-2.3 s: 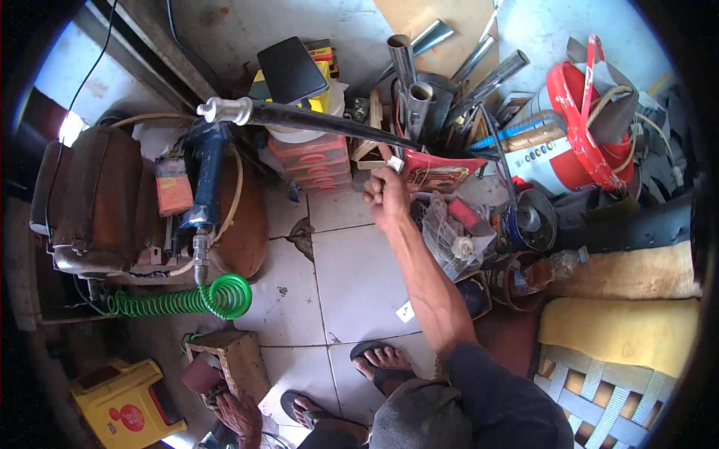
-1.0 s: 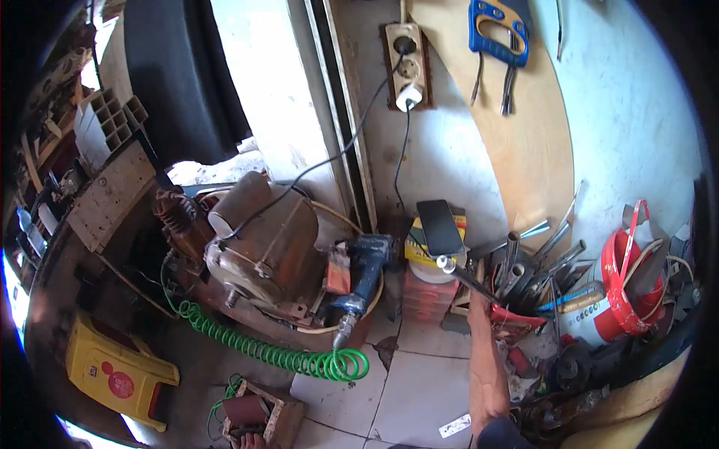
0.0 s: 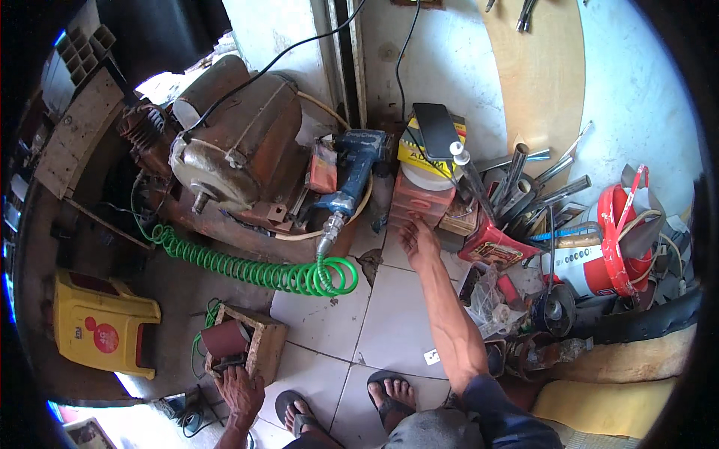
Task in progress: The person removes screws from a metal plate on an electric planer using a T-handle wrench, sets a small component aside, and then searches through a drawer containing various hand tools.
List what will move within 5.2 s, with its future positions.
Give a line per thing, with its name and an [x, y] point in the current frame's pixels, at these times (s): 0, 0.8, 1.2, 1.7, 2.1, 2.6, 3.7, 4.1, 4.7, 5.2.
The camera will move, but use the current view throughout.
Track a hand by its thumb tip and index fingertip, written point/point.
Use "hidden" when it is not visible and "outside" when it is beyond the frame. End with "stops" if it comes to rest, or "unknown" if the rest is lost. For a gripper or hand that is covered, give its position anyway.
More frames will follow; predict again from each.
small plastic drawer with metal bits and a blue item: [415, 213] [410, 240] [410, 240] [414, 221] stops
small plastic drawer with pink items: [420, 199] [420, 199] [420, 199] [420, 199] [418, 210] [409, 210] stops
small plastic drawer with a few screws: [407, 221] [407, 221] [407, 221] [407, 221] [407, 221] [407, 221] [407, 221] [412, 228] [407, 246] [414, 229]
right hand: [415, 214]/[410, 214] [393, 297]/[388, 296] [399, 281]/[394, 279] [421, 221]/[424, 216] [425, 213]/[419, 212] [385, 308]/[378, 302] [410, 242]/[409, 239] [419, 221]/[415, 221] [371, 339]/[367, 342] [407, 246]/[409, 233]

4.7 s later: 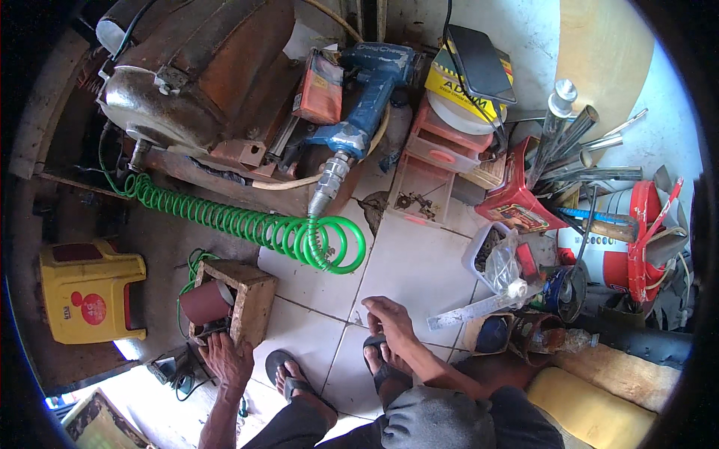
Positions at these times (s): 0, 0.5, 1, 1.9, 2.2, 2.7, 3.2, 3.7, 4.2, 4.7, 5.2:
wooden box with sandpaper roll: [231, 303] [231, 303] [231, 303] [231, 303] [231, 303] [225, 307] [216, 303] [167, 254] [171, 249] stops
small plastic drawer with a few screws: [420, 192] [430, 173] stops
small plastic drawer with reddish items: hidden hidden [422, 181] [414, 191] [416, 200] [406, 196] hidden hidden hidden hidden [422, 201]
left hand: [244, 340]/[227, 336] [245, 340]/[228, 336] [246, 340]/[230, 336] [244, 340]/[228, 337] [244, 342]/[227, 338] [244, 341]/[228, 340] [237, 330]/[220, 326] [178, 251]/[167, 255] [242, 195]/[238, 191] [301, 221]/[297, 207] [277, 221]/[272, 227]
right hand: [372, 298]/[366, 301] [420, 192]/[423, 177] [428, 172]/[425, 170] [413, 209]/[408, 209] [359, 318]/[355, 321] [405, 222]/[409, 211] [393, 278]/[389, 272] [410, 304]/[406, 293] [513, 412]/[516, 363] [382, 408]/[374, 366] [374, 386]/[379, 338]

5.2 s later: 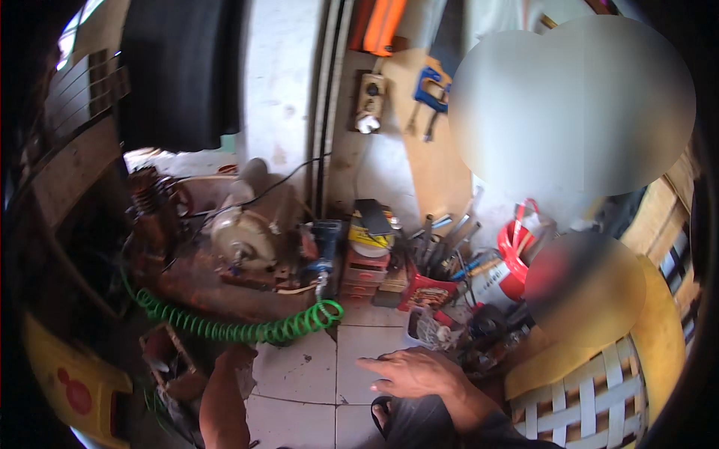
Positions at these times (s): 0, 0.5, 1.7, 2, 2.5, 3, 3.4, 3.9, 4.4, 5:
left hand: [256, 351]/[251, 358] [257, 350]/[255, 356] [259, 348]/[253, 350] [260, 354]/[253, 349] [262, 345]/[254, 345] [258, 348]/[251, 347] [262, 350]/[256, 343] [263, 359]/[254, 348] [266, 349]/[258, 341] [258, 359]/[253, 365]
right hand: [374, 384]/[365, 357] [379, 397]/[367, 371] [376, 393]/[364, 369] [374, 395]/[363, 372] [373, 397]/[360, 374] [375, 410]/[361, 384] [377, 409]/[361, 383] [378, 405]/[361, 383] [382, 409]/[363, 387] [371, 387]/[359, 370]

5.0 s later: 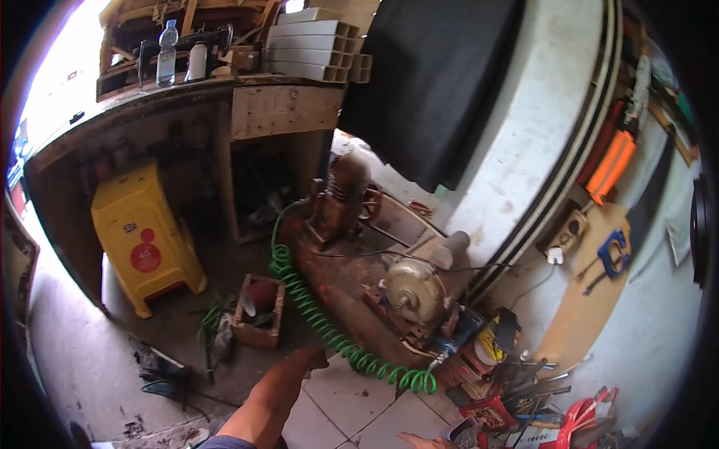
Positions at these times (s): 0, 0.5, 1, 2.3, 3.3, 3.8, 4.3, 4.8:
orange-handled scissors: hidden [262, 88] [262, 88] [267, 108] [316, 109] [280, 83] [280, 78] [280, 78]
yellow-handled screwdriver: hidden hidden hidden [330, 91] [330, 91] [330, 91] [330, 130] [312, 128]
beige rectangular card: hidden hidden hidden hidden hidden hidden [340, 155] [293, 123]
left hand: [327, 363]/[317, 363] outside [190, 88]/[183, 91] [194, 97]/[187, 105] [194, 96]/[188, 105] [186, 104]/[178, 112] stops
right hand: outside/[405, 437] outside [241, 147]/[243, 139] [271, 136]/[275, 121] [319, 122]/[337, 123] [276, 111]/[288, 101] [327, 126]/[349, 132] [257, 108]/[280, 100]

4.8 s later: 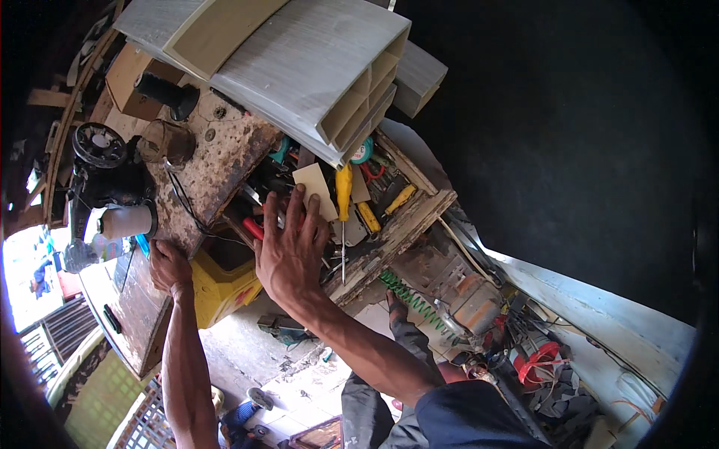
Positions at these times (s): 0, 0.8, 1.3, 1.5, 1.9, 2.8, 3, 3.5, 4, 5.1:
left hand: [158, 235]/[154, 233] [160, 234]/[156, 233] [160, 234]/[160, 236] [159, 236]/[158, 236] [162, 234]/[159, 234] [162, 234]/[160, 234] [160, 236]/[159, 238] [163, 230]/[165, 233] stops
right hand: [262, 232]/[279, 190] [270, 237]/[280, 200] [281, 241]/[279, 200] [280, 243]/[276, 202] [280, 242]/[276, 202] [278, 243]/[278, 201] [275, 293]/[266, 255] [349, 333]/[337, 315] [345, 253]/[360, 264] unknown

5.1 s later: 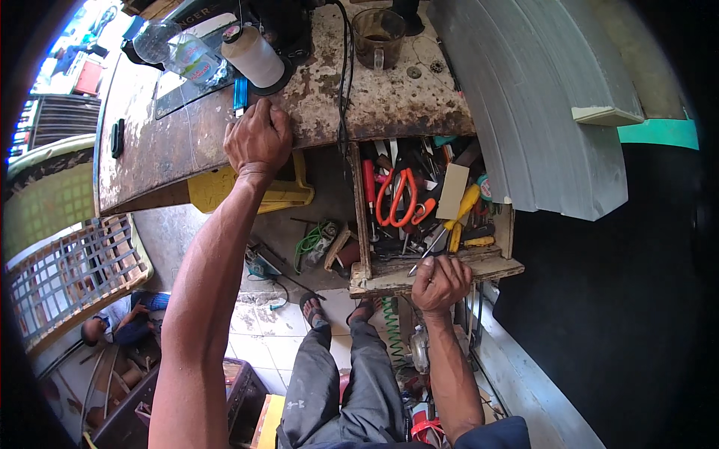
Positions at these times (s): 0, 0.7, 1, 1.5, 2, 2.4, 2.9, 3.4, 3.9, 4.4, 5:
orange-handled scissors: [395, 193] [395, 193] [395, 193] [432, 204] [414, 198] [392, 173] [392, 173] [392, 173] [392, 173] [392, 173] hidden
beige rectangular card: [453, 191] [453, 191] [453, 191] [453, 191] [453, 191] [453, 191] [459, 236] hidden hidden hidden hidden
left hand: [275, 106]/[269, 109] [277, 105]/[269, 108] [275, 105]/[266, 109] [275, 102]/[269, 102] [275, 104]/[267, 102] [273, 105]/[266, 106] [276, 103]/[268, 107] [277, 104]/[270, 105] [277, 106]/[269, 110] [280, 110]/[273, 110] [297, 102]/[289, 105]

